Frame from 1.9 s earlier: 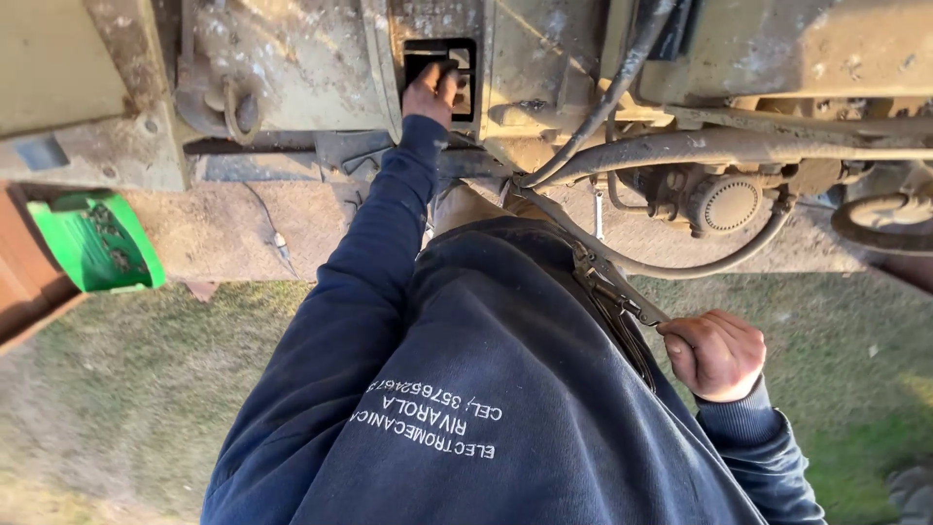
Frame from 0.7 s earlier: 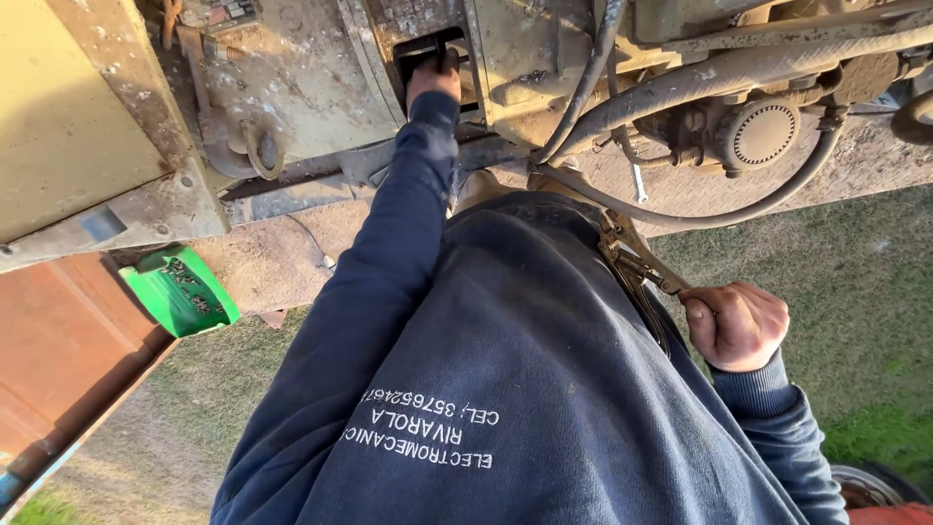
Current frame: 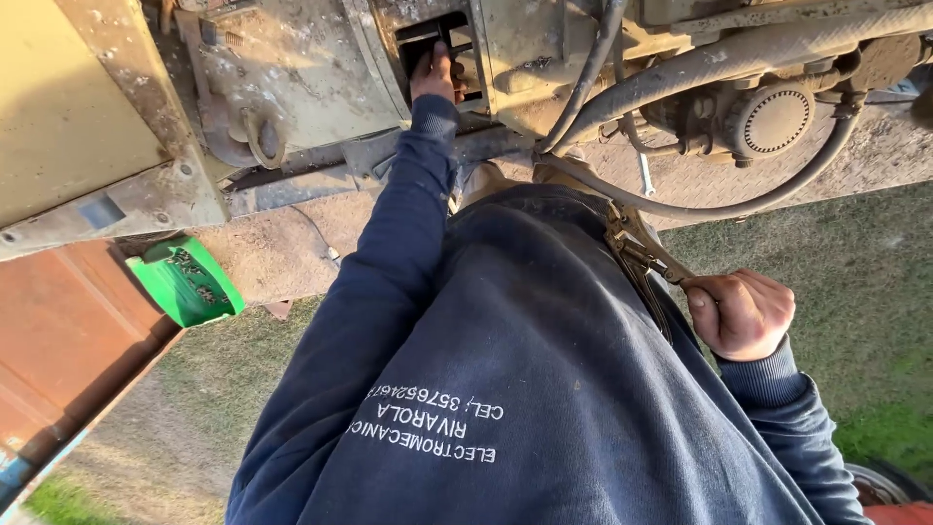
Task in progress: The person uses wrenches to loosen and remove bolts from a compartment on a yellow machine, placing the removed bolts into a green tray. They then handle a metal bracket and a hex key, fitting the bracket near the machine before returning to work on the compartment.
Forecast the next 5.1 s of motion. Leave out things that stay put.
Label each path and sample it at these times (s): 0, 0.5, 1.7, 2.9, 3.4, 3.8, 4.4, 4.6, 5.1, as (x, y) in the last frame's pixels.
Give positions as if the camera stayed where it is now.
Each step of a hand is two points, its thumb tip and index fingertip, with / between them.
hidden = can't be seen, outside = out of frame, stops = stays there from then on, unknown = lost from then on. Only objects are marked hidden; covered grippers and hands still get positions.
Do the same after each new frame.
bunch of metal locking pliers: (646, 260) (646, 264) (679, 293) (679, 295) (662, 273) (651, 258) (642, 255) stops
left hand: (437, 43)/(443, 45) (455, 62)/(439, 47) (444, 15)/(440, 43) (440, 24)/(418, 42) (420, 43)/(452, 33) (422, 49)/(441, 45) (441, 42)/(459, 44) (435, 31)/(456, 50) (441, 44)/(442, 39)
right hand: (694, 279)/(697, 284) (690, 284)/(697, 286) (692, 277)/(706, 274) (695, 277)/(704, 259) (677, 281)/(685, 266) (673, 271)/(681, 269) (671, 270)/(680, 272) (669, 277)/(677, 278) (669, 278)/(678, 282)

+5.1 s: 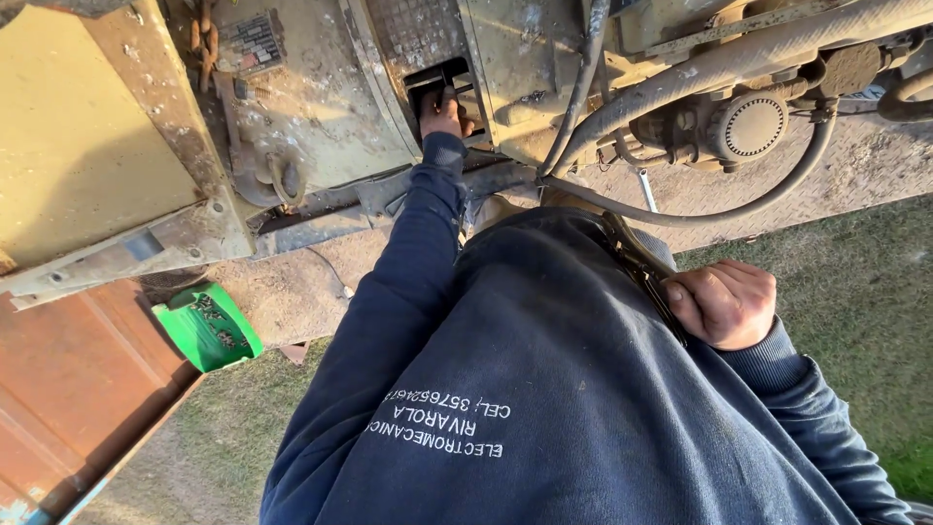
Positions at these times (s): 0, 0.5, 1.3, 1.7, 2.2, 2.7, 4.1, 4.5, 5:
bunch of metal locking pliers: (641, 265) (638, 259) (622, 257) (546, 269) (348, 171) (277, 21) (288, 48) stops
left hand: (445, 88)/(446, 84) (460, 104)/(440, 92) (447, 86)/(449, 88) (465, 133)/(482, 140) (336, 113)/(334, 109) outside (446, 96)/(441, 89) (445, 110)/(440, 93) (440, 110)/(432, 83)
right hand: (673, 280)/(683, 283) (672, 275)/(680, 278) (658, 274)/(669, 276) (598, 253)/(603, 251) (446, 168)/(440, 158) (467, 77)/(459, 83) (467, 89)/(454, 77) (465, 81)/(450, 78) (462, 74)/(446, 79)

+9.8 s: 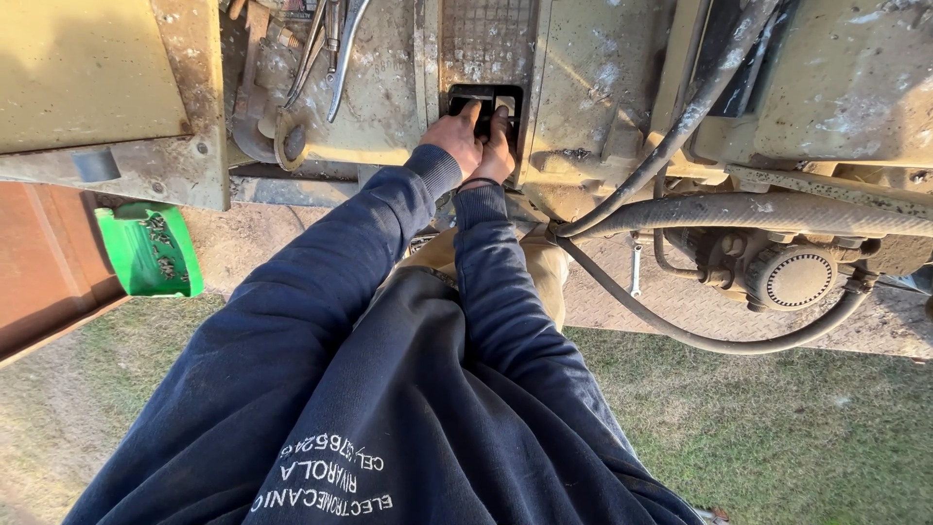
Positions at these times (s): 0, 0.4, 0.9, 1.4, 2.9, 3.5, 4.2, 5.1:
long dark hex key: (491, 112) (493, 115) (492, 115) (493, 125) (470, 328) (633, 444) outside (643, 491)
dark threaded bolt: hidden hidden hidden hidden (484, 401) (525, 466) outside outside
left hand: (482, 140)/(473, 101) (483, 143)/(481, 116) (472, 146)/(473, 122) (459, 151)/(459, 139) (497, 414)/(492, 391) outside outside outside/(592, 523)
right hand: (502, 112)/(487, 116) (503, 117)/(490, 121) (493, 113)/(483, 127) (480, 129)/(483, 142) (515, 352)/(511, 337) (637, 457)/(627, 441) outside/(634, 520) (652, 509)/(655, 486)

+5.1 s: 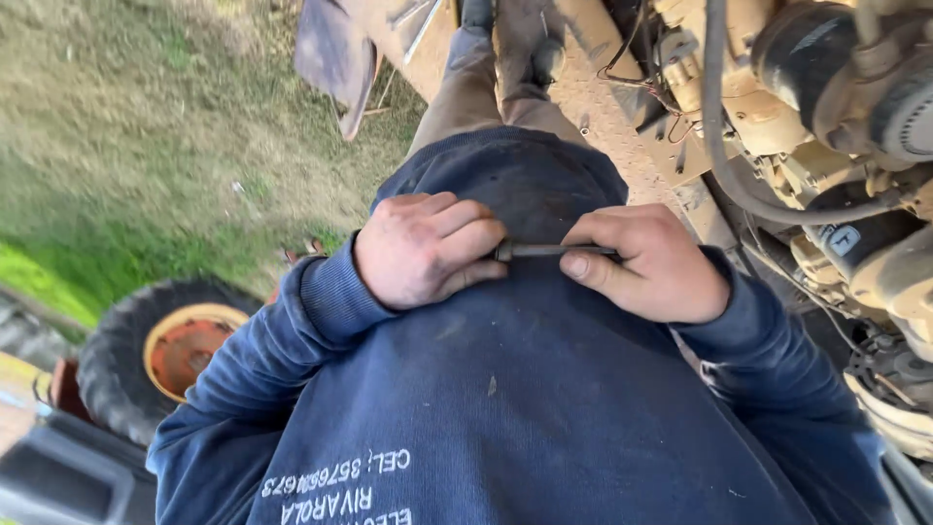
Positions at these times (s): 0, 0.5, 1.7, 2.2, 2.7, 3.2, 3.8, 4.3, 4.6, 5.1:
long dark hex key: (561, 249) (518, 291) (461, 241) (413, 235) (376, 251) (339, 245) (295, 143) outside outside outside
dark threaded bolt: (501, 251) hidden (484, 231) hidden hidden hidden hidden outside outside hidden
left hand: (504, 280)/(493, 242) (465, 300)/(459, 310) (459, 256)/(460, 242) (384, 238)/(388, 246) (349, 264)/(370, 262) (329, 263)/(327, 262) (273, 164)/(293, 150) outside outside unknown
right hand: (563, 266)/(571, 254) (533, 323)/(544, 281) (469, 258)/(471, 212) (414, 237)/(445, 229) (382, 265)/(385, 240) (353, 250)/(364, 236) (307, 162)/(305, 136) outside outside outside

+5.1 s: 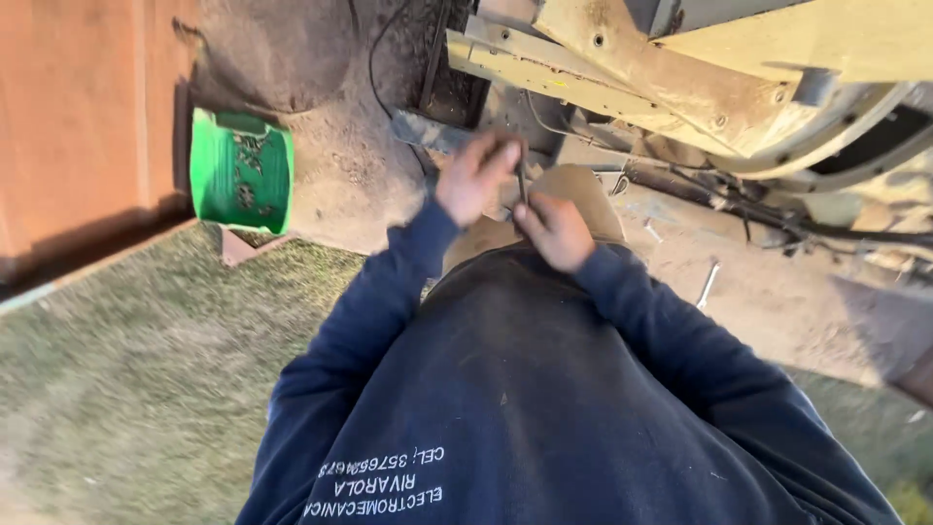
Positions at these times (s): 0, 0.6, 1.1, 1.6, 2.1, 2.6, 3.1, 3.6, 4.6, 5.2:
long dark hex key: (523, 190) (503, 94) (502, 75) (500, 100) (499, 103) (489, 155) (320, 187) (185, 212) (412, 110) (415, 145)
dark threaded bolt: (520, 152) (505, 48) (503, 29) (506, 61) (500, 64) hidden hidden hidden hidden hidden
left hand: (515, 152)/(520, 144) (500, 61)/(503, 22) (507, 58)/outside (501, 54)/(499, 11) (511, 65)/(509, 40) (489, 110)/(500, 123) (330, 193)/(389, 225) (154, 181)/(179, 189) (391, 125)/(394, 136) (400, 135)/(403, 125)
right hand: (517, 215)/(522, 219) (490, 115)/(504, 130) (494, 102)/(506, 113) (496, 122)/(503, 126) (493, 121)/(503, 127) (484, 180)/(482, 151) (402, 243)/(413, 224) (186, 226)/(207, 216) (400, 123)/(403, 130) (410, 157)/(420, 167)

